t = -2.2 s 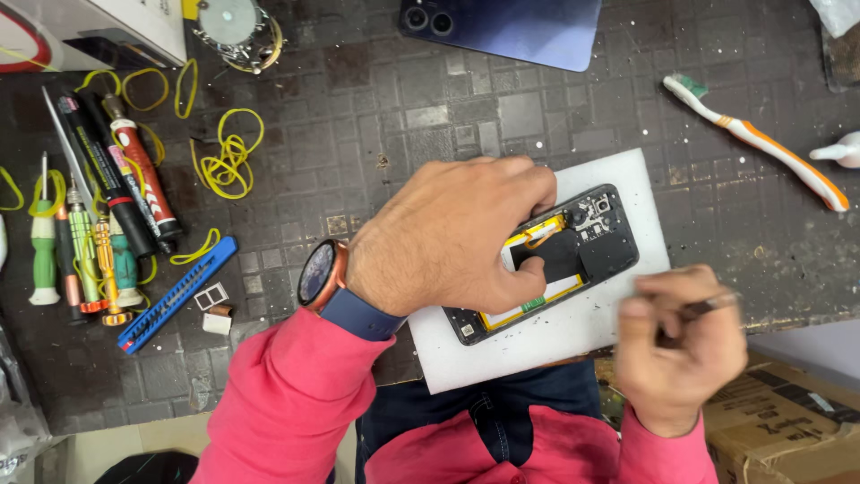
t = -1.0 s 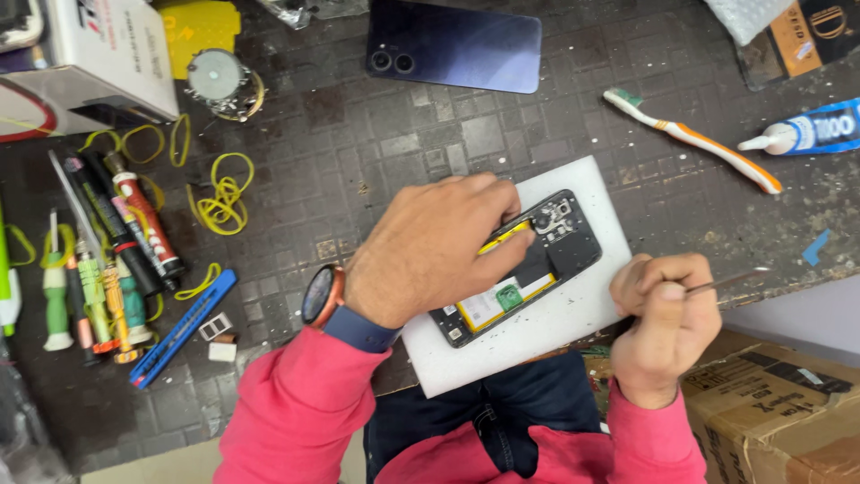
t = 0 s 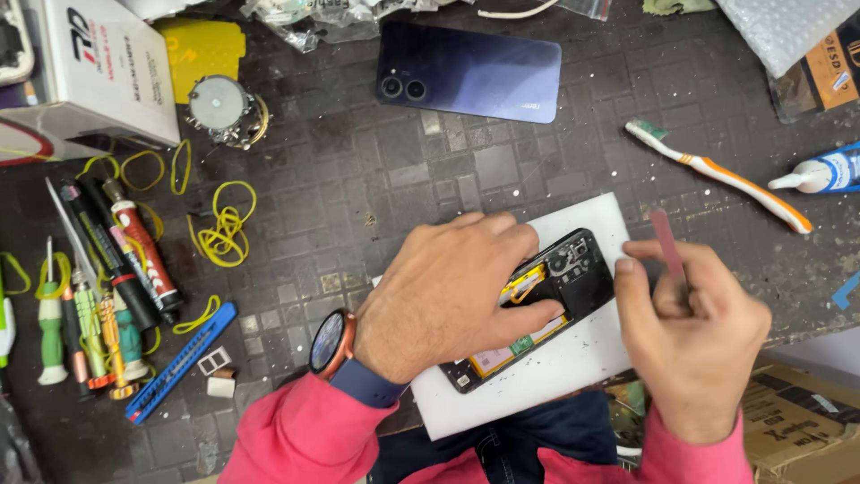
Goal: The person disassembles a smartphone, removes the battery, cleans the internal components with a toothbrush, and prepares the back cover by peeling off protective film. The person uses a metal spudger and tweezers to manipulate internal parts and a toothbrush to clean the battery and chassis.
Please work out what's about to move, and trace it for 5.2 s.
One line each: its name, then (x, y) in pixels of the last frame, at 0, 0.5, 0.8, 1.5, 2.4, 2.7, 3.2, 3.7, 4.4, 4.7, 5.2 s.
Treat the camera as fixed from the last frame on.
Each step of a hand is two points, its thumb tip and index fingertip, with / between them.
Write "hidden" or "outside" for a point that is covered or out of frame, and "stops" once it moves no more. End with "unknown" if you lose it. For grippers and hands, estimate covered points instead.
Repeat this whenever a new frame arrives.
opened smartphone with exposed battery: (532, 309) (524, 315) (525, 316) (533, 310) (560, 269) (563, 257) (556, 246) (522, 273) (488, 336) (488, 343) (506, 341)
metal tweezers: (675, 262) (604, 245) (616, 229) (717, 267) (724, 272) (693, 278) (663, 250) (655, 246) (654, 246) (659, 243) (663, 287)
left hand: (553, 315)/(518, 256) (552, 322)/(515, 259) (555, 323)/(516, 259) (557, 315)/(513, 259) (548, 215)/(546, 218) (556, 217)/(545, 217) (551, 234)/(546, 205) (499, 215)/(464, 259) (485, 317)/(435, 299) (512, 323)/(495, 306) (532, 321)/(537, 287)
right hand: (632, 264)/(639, 254) (601, 253)/(622, 253) (620, 252)/(641, 247) (697, 258)/(686, 272) (705, 266)/(689, 277) (677, 268)/(673, 267) (671, 259)/(663, 263) (677, 258)/(651, 274) (680, 261)/(655, 279) (686, 257)/(660, 276) (664, 306)/(666, 309)

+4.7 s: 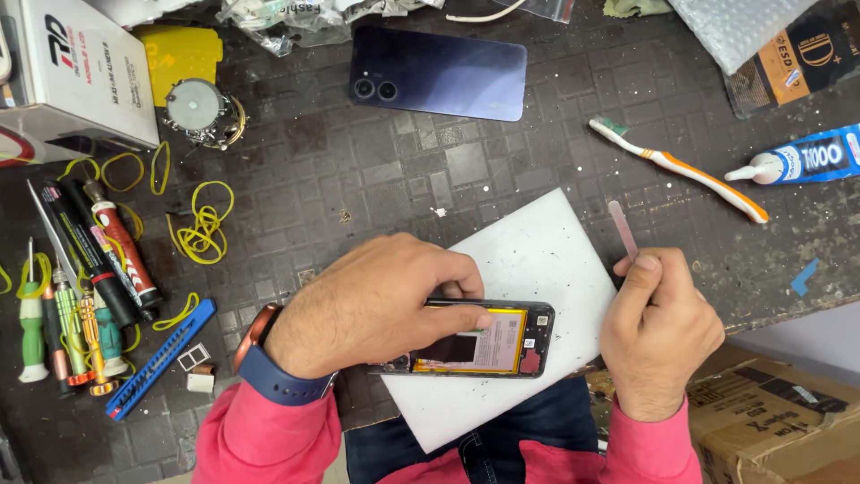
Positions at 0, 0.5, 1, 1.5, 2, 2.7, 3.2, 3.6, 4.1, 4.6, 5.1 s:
opened smartphone with exposed battery: (460, 339) (476, 336) (473, 329) (465, 352) (460, 350) (460, 349) (463, 354) stops
metal tweezers: (628, 239) (631, 281) (632, 407) (614, 417) (588, 406) (587, 406) (605, 382) (618, 357) (629, 303) (618, 297) (618, 297)
white foam pad: (494, 298) (493, 314) (486, 321) (484, 331) stops
left hand: (482, 318)/(466, 303) (500, 316)/(506, 283) (519, 315)/(477, 297) (507, 321)/(453, 302) (501, 317)/(459, 298) (501, 316)/(461, 303) (500, 315)/(488, 290) (501, 314)/(492, 291) (496, 323)/(491, 291) (494, 325)/(491, 292) (501, 324)/(493, 291)
right hand: (652, 252)/(629, 271) (632, 300)/(635, 303) (629, 395)/(663, 412) (610, 414)/(641, 414) (575, 385)/(594, 382) (599, 384)/(609, 416) (584, 353)/(617, 367) (595, 335)/(625, 347) (604, 290)/(628, 299) (600, 283)/(610, 295) (596, 280)/(614, 290)

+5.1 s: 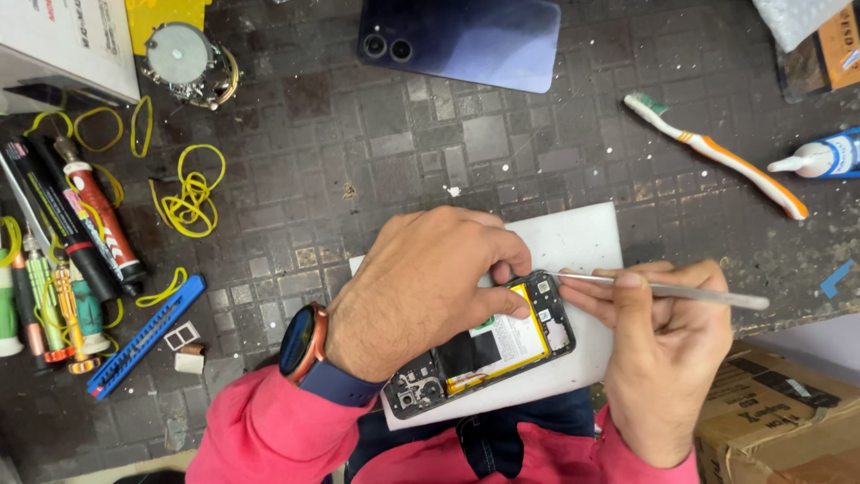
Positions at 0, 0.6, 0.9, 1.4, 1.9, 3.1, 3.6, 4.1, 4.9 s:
opened smartphone with exposed battery: (477, 344) (480, 340) (479, 342) (478, 339) (480, 339) (495, 346) (511, 341) (513, 358) (498, 299)
metal tweezers: (653, 288) (632, 294) (630, 295) (632, 303) (639, 314) (697, 317) (700, 318) (699, 324) (669, 355)
left hand: (523, 310)/(516, 273) (516, 306)/(513, 271) (520, 311)/(514, 276) (519, 310)/(516, 272) (521, 310)/(513, 278) (540, 290)/(476, 281) (517, 389)/(500, 293) (528, 395)/(508, 312) (520, 277)/(476, 248)
right hand: (630, 267)/(649, 280) (597, 281)/(621, 286) (599, 281)/(618, 288) (601, 285)/(620, 296) (606, 289)/(627, 304) (683, 295)/(685, 304) (684, 299)/(688, 309) (684, 304)/(694, 307) (643, 344)/(664, 335)

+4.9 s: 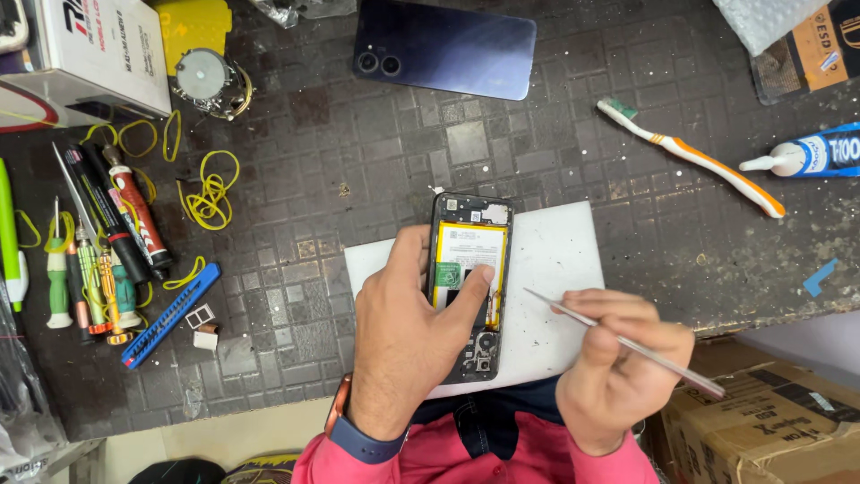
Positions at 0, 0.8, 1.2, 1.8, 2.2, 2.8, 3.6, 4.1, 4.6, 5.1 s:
metal tweezers: (625, 342) (557, 399) (543, 390) (536, 394) (537, 396) (543, 369) (630, 381) (524, 354) (499, 323) (569, 321)
right hand: (598, 331)/(624, 325) (533, 368)/(560, 377) (530, 352)/(546, 369) (519, 359)/(541, 372) (512, 359)/(515, 373) (520, 320)/(537, 342) (602, 305)/(604, 299) (509, 307)/(510, 288) (506, 312)/(517, 293) (553, 317)/(575, 304)

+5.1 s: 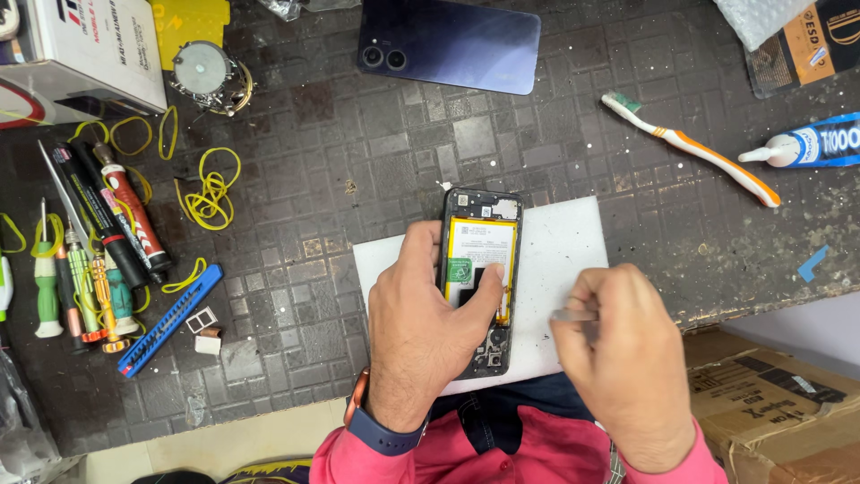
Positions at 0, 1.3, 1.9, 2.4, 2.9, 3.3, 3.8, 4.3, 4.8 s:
metal tweezers: (578, 316) (573, 327) (691, 350) (645, 419) (594, 420) (586, 414) (579, 410) (579, 428) (531, 394)
right hand: (562, 313)/(584, 298) (559, 305)/(595, 345) (657, 354)/(648, 343) (613, 398)/(621, 379) (581, 384)/(574, 380) (574, 382)/(568, 378) (567, 382)/(561, 378) (572, 365)/(569, 357) (543, 368)/(529, 333)

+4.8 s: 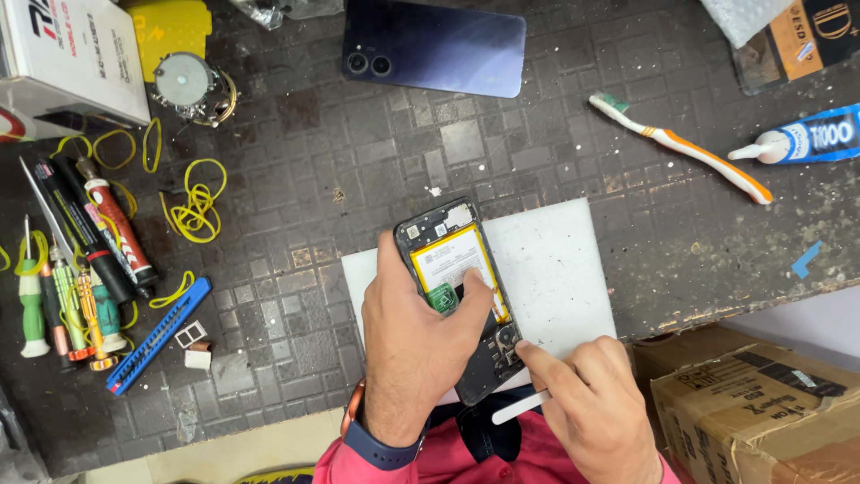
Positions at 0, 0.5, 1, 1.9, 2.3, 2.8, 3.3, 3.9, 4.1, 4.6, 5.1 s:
opened smartphone with exposed battery: (460, 298) (462, 301) (461, 303) (465, 307) (467, 305) (467, 304) (510, 332) (494, 322) (491, 320) (500, 321) (505, 319)
metal tweezers: (527, 405) (524, 393) (512, 387) (692, 234) (722, 240) (709, 237) (711, 227) (672, 214) (663, 212) stops
orange and white toothbrush: (683, 142) (683, 142) (683, 142) (683, 142) (683, 142) (683, 142) (683, 142) (683, 142) (684, 157) (699, 145) (691, 320)
left hand: (475, 271)/(439, 240) (476, 272)/(441, 244) (475, 275)/(440, 242) (477, 276)/(442, 246) (478, 275)/(443, 242) (486, 279)/(452, 240) (532, 335)/(549, 262) (469, 392)/(417, 283) (467, 384)/(426, 301) (474, 380)/(430, 303) (481, 384)/(451, 287)
right hand: (539, 378)/(523, 344) (536, 373)/(529, 346) (533, 375)/(532, 351) (693, 222)/(689, 225) (718, 239)/(700, 243) (679, 221)/(702, 246) (698, 226)/(709, 234) (698, 237)/(677, 213) (727, 217)/(718, 186) (741, 184)/(747, 184) (655, 368)/(676, 342)

